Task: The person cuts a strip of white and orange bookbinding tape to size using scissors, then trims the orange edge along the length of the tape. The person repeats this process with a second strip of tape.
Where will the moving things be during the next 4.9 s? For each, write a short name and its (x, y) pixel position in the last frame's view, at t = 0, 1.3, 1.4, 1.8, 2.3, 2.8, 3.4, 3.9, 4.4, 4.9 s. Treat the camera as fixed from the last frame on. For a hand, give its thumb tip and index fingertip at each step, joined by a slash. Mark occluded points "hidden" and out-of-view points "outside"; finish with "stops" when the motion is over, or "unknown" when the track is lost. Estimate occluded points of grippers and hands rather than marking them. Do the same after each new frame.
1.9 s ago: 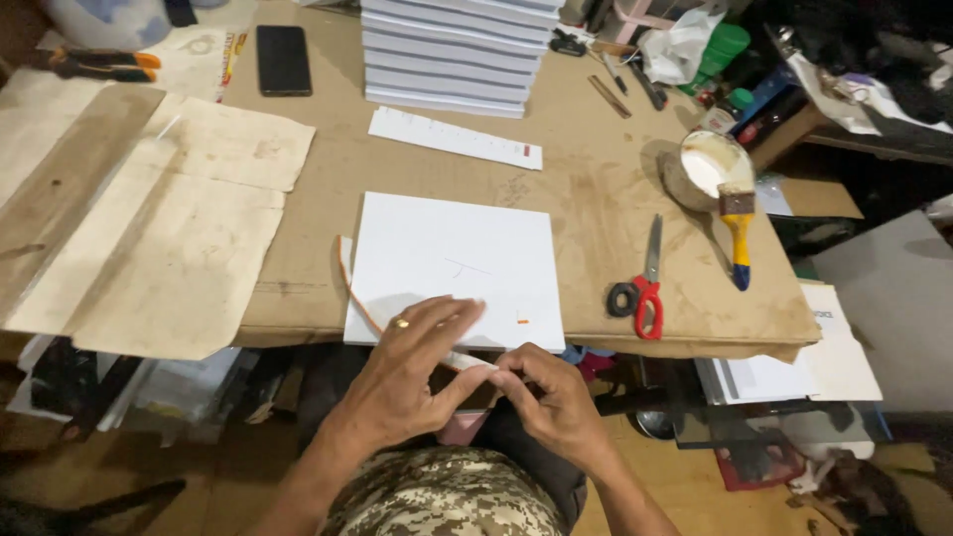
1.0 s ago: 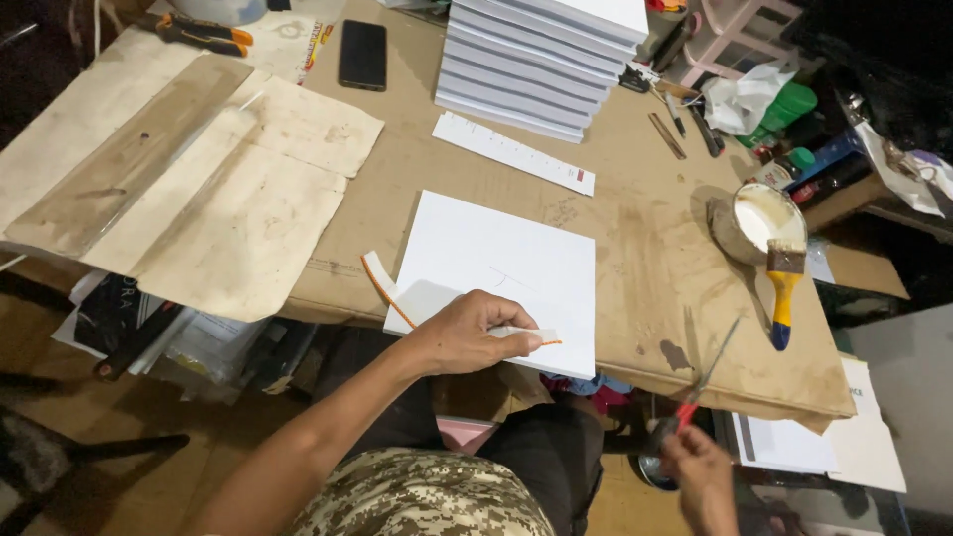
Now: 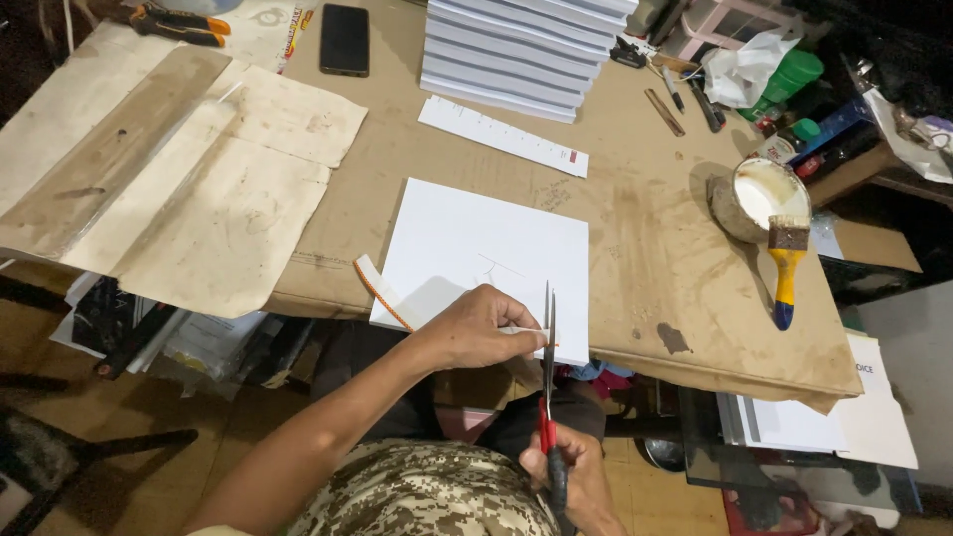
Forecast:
red and black scissors: (546, 395) (541, 387) (541, 388) (543, 388) (546, 387) (547, 391) (545, 390) (541, 389) (594, 384) (585, 423)
white and orange tape strip: (408, 325) (408, 320) (409, 320) (412, 319) (414, 320) (417, 321) (416, 322) (414, 321) (380, 310) (375, 306)
left hand: (545, 339)/(533, 356) (538, 331)/(530, 352) (538, 332)/(530, 351) (540, 333)/(532, 352) (542, 330)/(535, 351) (544, 331)/(542, 347) (546, 328)/(535, 347) (535, 334)/(534, 346) (517, 291)/(513, 308) (496, 296)/(500, 300)
right hand: (522, 447)/(538, 465) (514, 438)/(529, 460) (512, 437)/(531, 460) (512, 437)/(532, 460) (514, 437)/(535, 461) (513, 439)/(534, 464) (513, 437)/(533, 462) (513, 434)/(528, 462) (572, 431)/(573, 460) (589, 469)/(603, 493)

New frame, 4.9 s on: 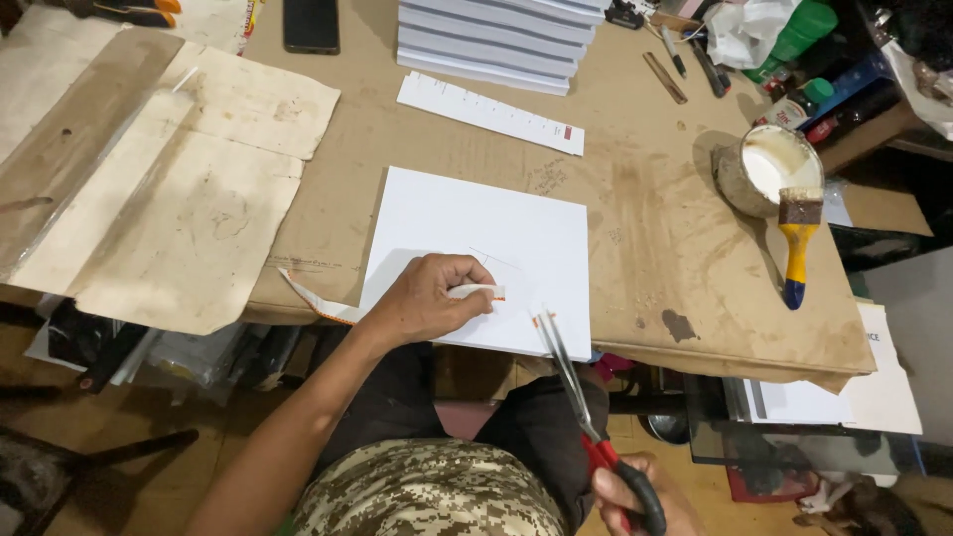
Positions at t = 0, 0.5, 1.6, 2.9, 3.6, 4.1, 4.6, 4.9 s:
red and black scissors: (588, 426) (562, 403) (544, 384) (549, 382) (548, 384) (547, 381) (549, 379) (568, 376)
white and orange tape strip: (357, 316) (373, 326) (376, 334) (387, 338) (521, 312) (524, 308) (508, 296) (439, 345)
left hand: (488, 297)/(493, 301) (532, 316)/(528, 324) (540, 327)/(536, 343) (548, 322)/(545, 343) (548, 317)/(551, 334) (545, 317)/(545, 337) (534, 304)/(534, 316) (524, 280)/(519, 303)
right hand: (594, 468)/(609, 492) (556, 468)/(546, 475) (522, 438)/(528, 459) (524, 433)/(538, 456) (523, 433)/(543, 460) (519, 425)/(556, 459) (541, 415)/(545, 461) (566, 411)/(549, 443)

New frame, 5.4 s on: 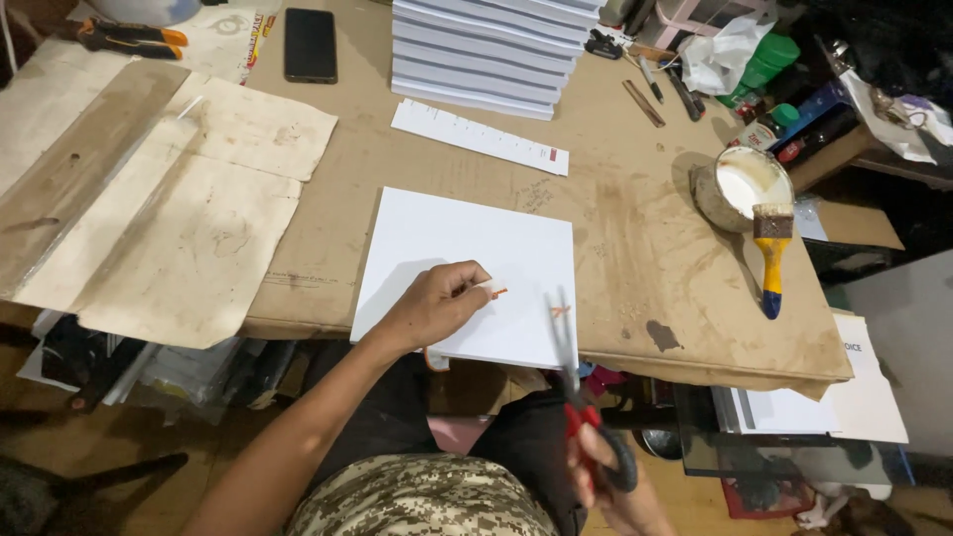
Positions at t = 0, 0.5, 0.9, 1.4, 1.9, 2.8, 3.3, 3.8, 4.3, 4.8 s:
red and black scissors: (573, 395) (556, 403) (537, 392) (536, 389) (539, 391) (546, 389) (553, 392) (548, 392) (565, 379) (613, 395)
white and orange tape strip: (485, 287) (501, 315) (502, 321) (502, 324) (506, 327) (518, 324) (525, 321) (523, 315) (515, 310) (457, 359)
small white and orange tape piece: (561, 308) (605, 310) stops
left hand: (488, 291)/(482, 305) (522, 314)/(520, 332) (529, 323)/(527, 342) (533, 326)/(528, 346) (537, 330)/(532, 350) (546, 329)/(543, 348) (551, 327)/(553, 345) (543, 324)/(542, 343) (546, 315)/(540, 330) (499, 288)/(481, 301)
right hand: (584, 425)/(573, 461) (545, 462)/(541, 471) (518, 441)/(524, 463) (515, 441)/(526, 461) (519, 440)/(532, 466) (523, 438)/(543, 466) (529, 438)/(543, 468) (523, 438)/(550, 467) (569, 412)/(552, 445) (611, 427)/(608, 481)

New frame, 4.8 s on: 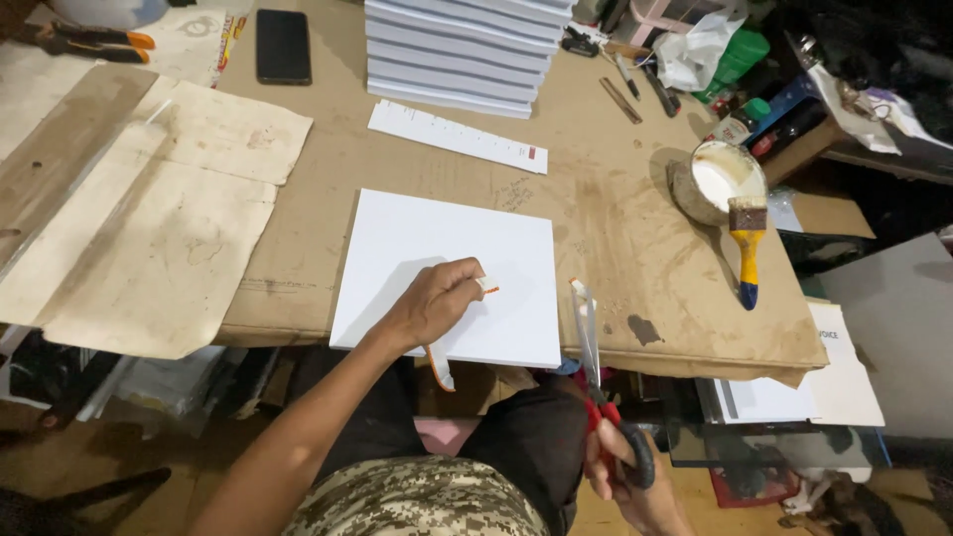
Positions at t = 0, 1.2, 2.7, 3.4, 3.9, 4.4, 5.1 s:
red and black scissors: (596, 390) (544, 406) (542, 393) stops
white and orange tape strip: (438, 360) (493, 327) (503, 330) (508, 328) (507, 326) (507, 327) (507, 319)
left hand: (478, 287)/(460, 301) (528, 329)/(533, 337) (540, 335)/(541, 343) (539, 332)/(544, 345) (539, 330)/(542, 344) (540, 330)/(543, 343) (533, 322)/(543, 335)
right hand: (595, 422)/(593, 476) (538, 470)/(524, 473) (517, 447)/(539, 473) (522, 450)/(532, 474) (514, 447)/(537, 475) stops

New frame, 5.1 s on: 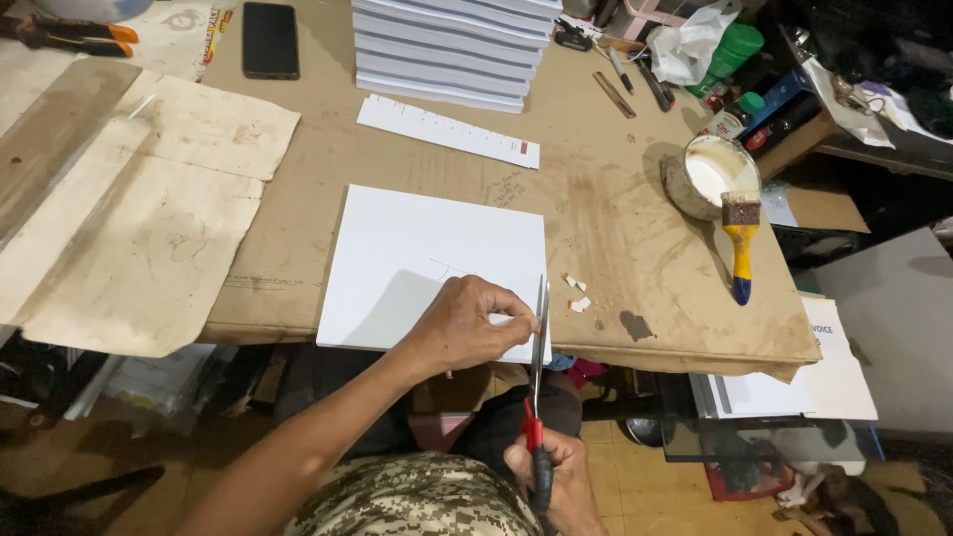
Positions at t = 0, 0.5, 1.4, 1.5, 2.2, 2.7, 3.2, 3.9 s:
red and black scissors: (535, 392) (536, 386) (528, 383) (524, 380) (558, 370) (587, 369) (615, 340) (552, 420)
white and orange tape strip: (499, 319) (498, 325) (495, 319) (492, 314) (445, 355) (494, 332) (507, 360) (509, 334)
left hand: (525, 322)/(536, 335) (529, 330)/(534, 345) (518, 324)/(528, 339) (516, 321)/(524, 336) (468, 276)/(458, 293) (519, 337)/(519, 350) (542, 370)/(539, 382) (546, 341)/(546, 348)
right hand: (507, 444)/(529, 471) (513, 442)/(522, 468) (504, 431)/(519, 458) (499, 425)/(523, 454) (561, 392)/(548, 430) (542, 403)/(546, 392) (557, 367)/(567, 359) (540, 474)/(525, 482)

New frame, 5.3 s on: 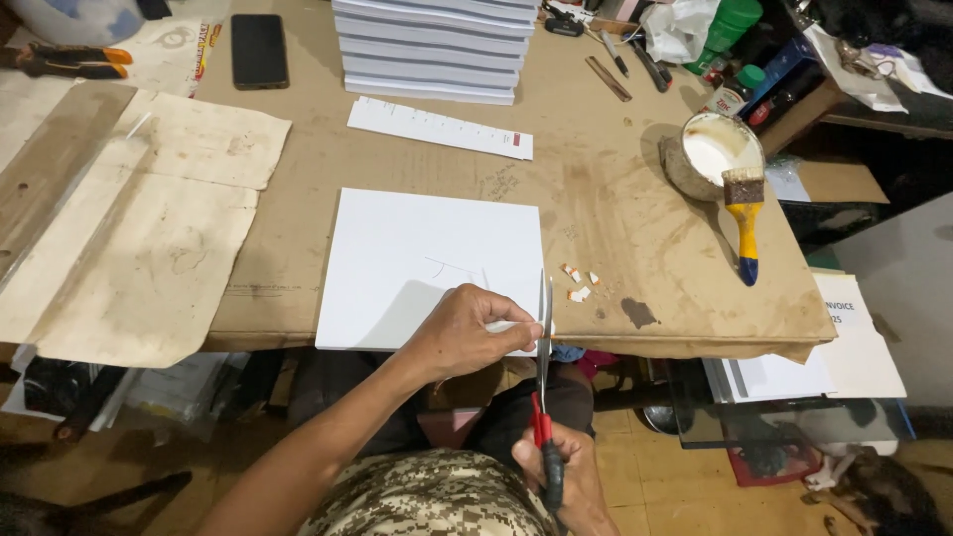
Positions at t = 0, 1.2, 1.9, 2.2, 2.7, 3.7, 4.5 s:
red and black scissors: (542, 387) (544, 386) (547, 383) (548, 381) (542, 383) (555, 353) (617, 291)
white and orange tape strip: (500, 326) (505, 322) (509, 317) (508, 318) (508, 317) (485, 284) (485, 305)
left hand: (539, 330)/(538, 338) (542, 324)/(541, 333) (545, 320)/(542, 333) (542, 321)/(543, 330) (539, 319)/(542, 331) (510, 282)/(517, 292) (522, 328)/(522, 308)
right hand: (517, 442)/(537, 466) (518, 437)/(536, 464) (524, 435)/(529, 454) (527, 436)/(531, 453) (521, 434)/(531, 455) (540, 399)/(540, 422) (558, 320)/(567, 315)

